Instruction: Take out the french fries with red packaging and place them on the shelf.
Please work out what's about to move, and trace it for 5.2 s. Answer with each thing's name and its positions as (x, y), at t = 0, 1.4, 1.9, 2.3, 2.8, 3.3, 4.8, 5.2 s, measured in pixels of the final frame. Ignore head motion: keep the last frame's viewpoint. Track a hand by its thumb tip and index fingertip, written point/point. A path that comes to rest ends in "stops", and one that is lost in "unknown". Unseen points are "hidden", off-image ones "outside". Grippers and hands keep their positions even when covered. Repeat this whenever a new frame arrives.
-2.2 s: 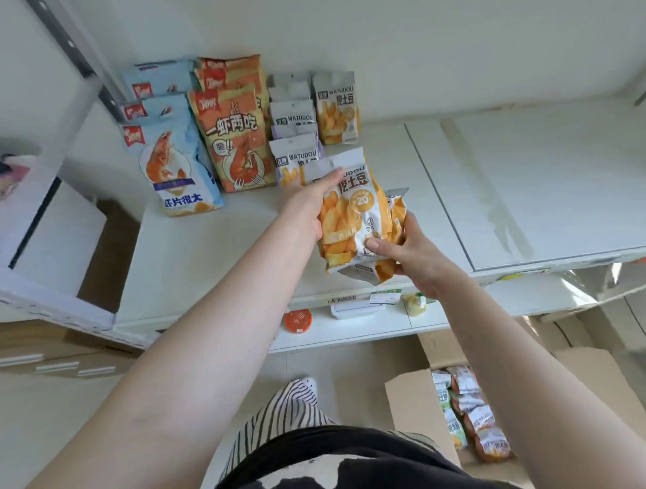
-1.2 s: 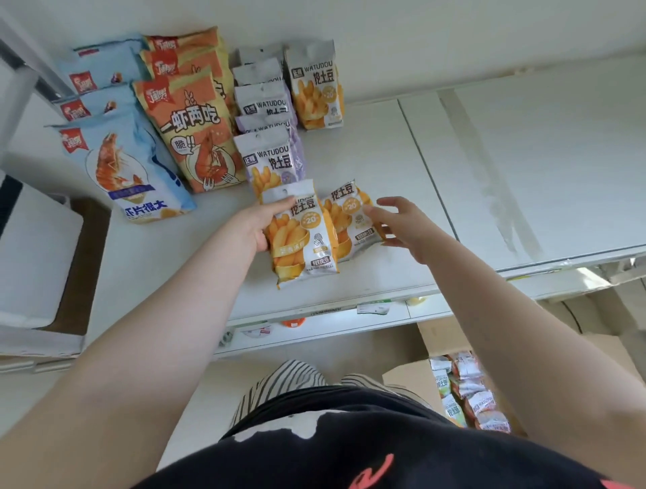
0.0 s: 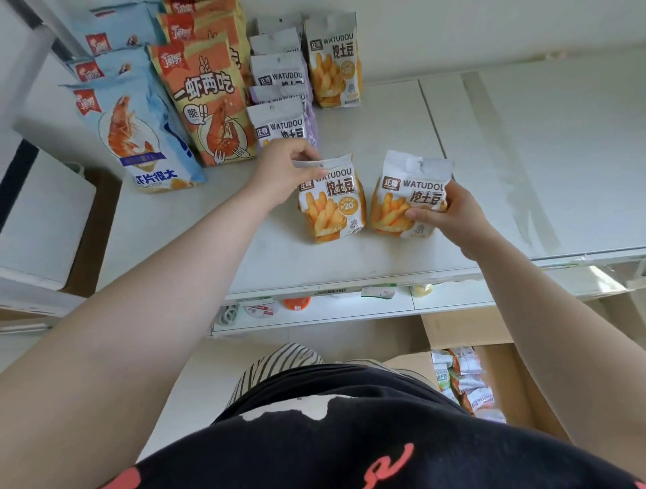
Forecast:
yellow french fries bag: (331, 199) (364, 140) (373, 125) (354, 79) (343, 64) (346, 56) (332, 57) (332, 57)
yellow french fries bag: (409, 196) (367, 193) (368, 175) (353, 133) (342, 111) (333, 113) (339, 111) (339, 111)
purple french fries bag: (281, 123) (281, 123) (281, 123) (281, 123) (281, 123) (281, 123) (283, 145) (277, 147)
left hand: (326, 175)/(319, 165) (360, 167)/(352, 155) (360, 146)/(356, 136) (346, 103)/(349, 70) (338, 101)/(335, 26) (335, 111)/(337, 28) (276, 145)/(263, 128) (257, 139)/(234, 131)
right hand: (408, 219)/(415, 192) (366, 206)/(387, 174) (365, 211)/(385, 156) (352, 165)/(367, 114) (342, 141)/(364, 84) (324, 148)/(355, 97) (286, 160)/(306, 141) (290, 157)/(315, 147)

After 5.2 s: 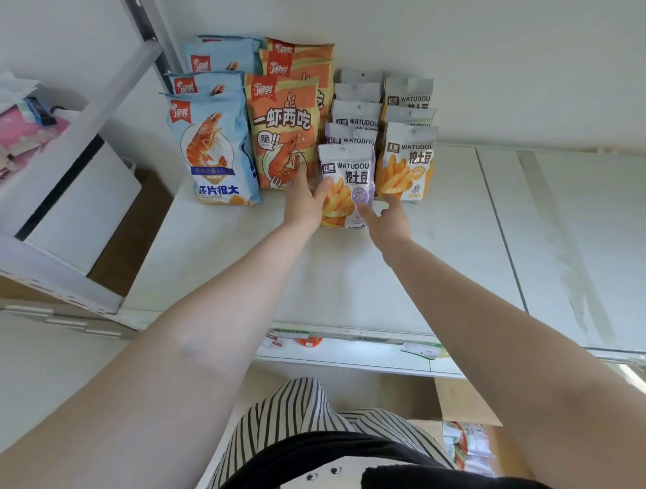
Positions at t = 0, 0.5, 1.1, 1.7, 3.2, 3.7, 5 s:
red french fries bag: (487, 488) (487, 488) (487, 488) (487, 488) (487, 488) outside outside
left hand: (331, 175)/(306, 163) (383, 365)/(391, 326) outside outside outside/(476, 486) outside/(478, 487) outside
right hand: (359, 198)/(381, 193) (427, 363)/(441, 333) outside outside outside outside outside

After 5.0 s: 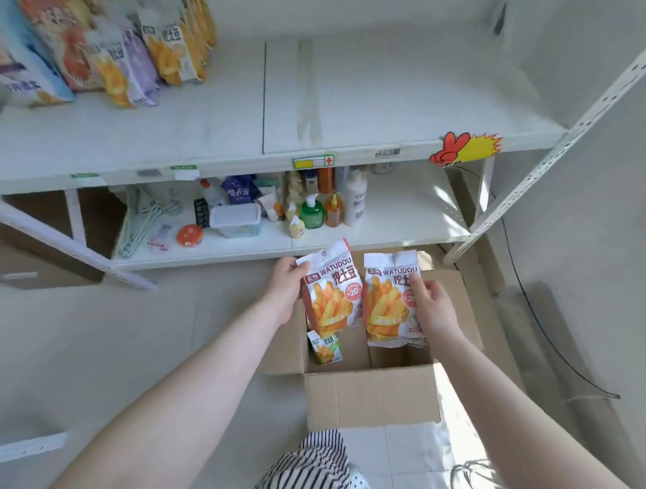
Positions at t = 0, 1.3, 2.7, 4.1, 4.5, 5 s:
red french fries bag: (331, 288) outside (170, 88) (165, 55) (177, 55) (217, 48)
red french fries bag: (392, 298) (18, 256) (191, 95) (164, 102) (167, 97) (204, 89)
left hand: (306, 266)/(307, 269) outside (154, 65)/(161, 62) (161, 71)/(160, 62) (169, 67)/(182, 42) (206, 63)/(220, 31)
right hand: (412, 271)/(410, 287) (18, 274)/(74, 240) (194, 115)/(218, 95) (158, 131)/(200, 91) (164, 127)/(191, 94) (204, 120)/(229, 83)

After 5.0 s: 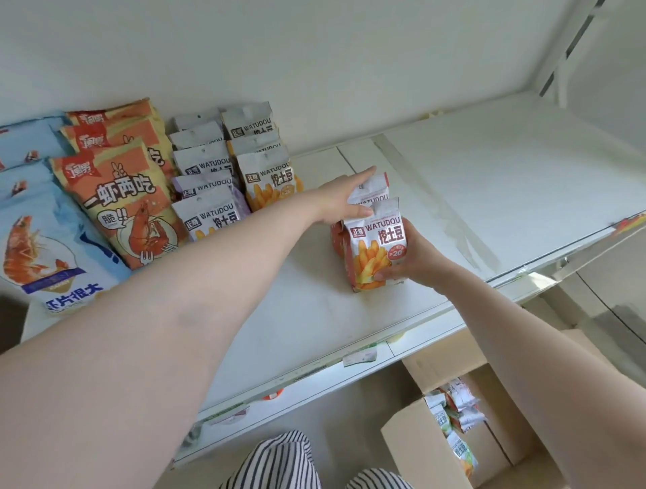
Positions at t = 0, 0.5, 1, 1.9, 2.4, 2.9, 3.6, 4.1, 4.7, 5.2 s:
red french fries bag: (369, 190) (360, 154) (328, 121) (303, 99) stops
red french fries bag: (376, 245) (364, 203) (337, 169) (308, 142) (310, 143) (310, 141) stops
left hand: (368, 213)/(368, 168) (361, 177)/(358, 130) (330, 145)/(328, 99) (301, 130)/(292, 104) (303, 134)/(295, 97) (302, 135)/(298, 94) (308, 138)/(297, 107) (307, 130)/(301, 95) (297, 144)/(289, 119) (301, 142)/(294, 121)
right hand: (378, 282)/(383, 224) (365, 237)/(368, 187) (342, 196)/(341, 164) (310, 165)/(312, 131) (310, 164)/(312, 135) (305, 173)/(322, 133) (306, 170)/(323, 133) (308, 172)/(328, 132) (307, 173)/(322, 135) (306, 168)/(321, 137)

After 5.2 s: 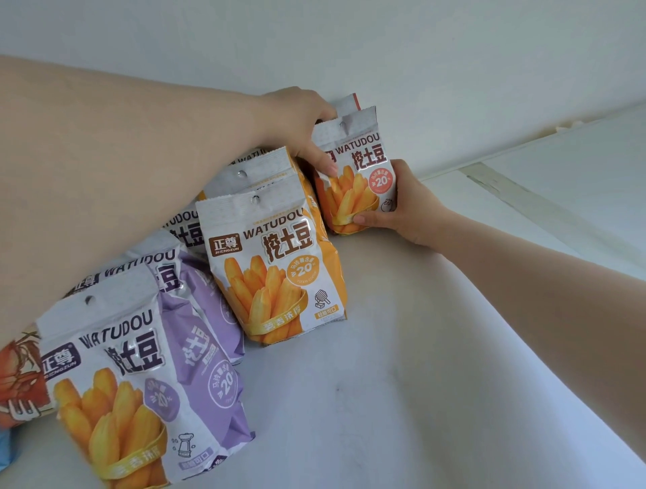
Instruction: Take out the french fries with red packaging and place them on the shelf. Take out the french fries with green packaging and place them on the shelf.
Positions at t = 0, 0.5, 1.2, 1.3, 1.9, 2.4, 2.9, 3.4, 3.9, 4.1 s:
red french fries bag: (345, 105) (343, 104) (326, 99) (326, 99) (326, 99) hidden hidden hidden hidden hidden
left hand: (339, 176)/(328, 146) (344, 154)/(334, 112) (627, 418)/(577, 251) unknown
right hand: (351, 221)/(376, 171) (361, 219)/(390, 161) outside unknown

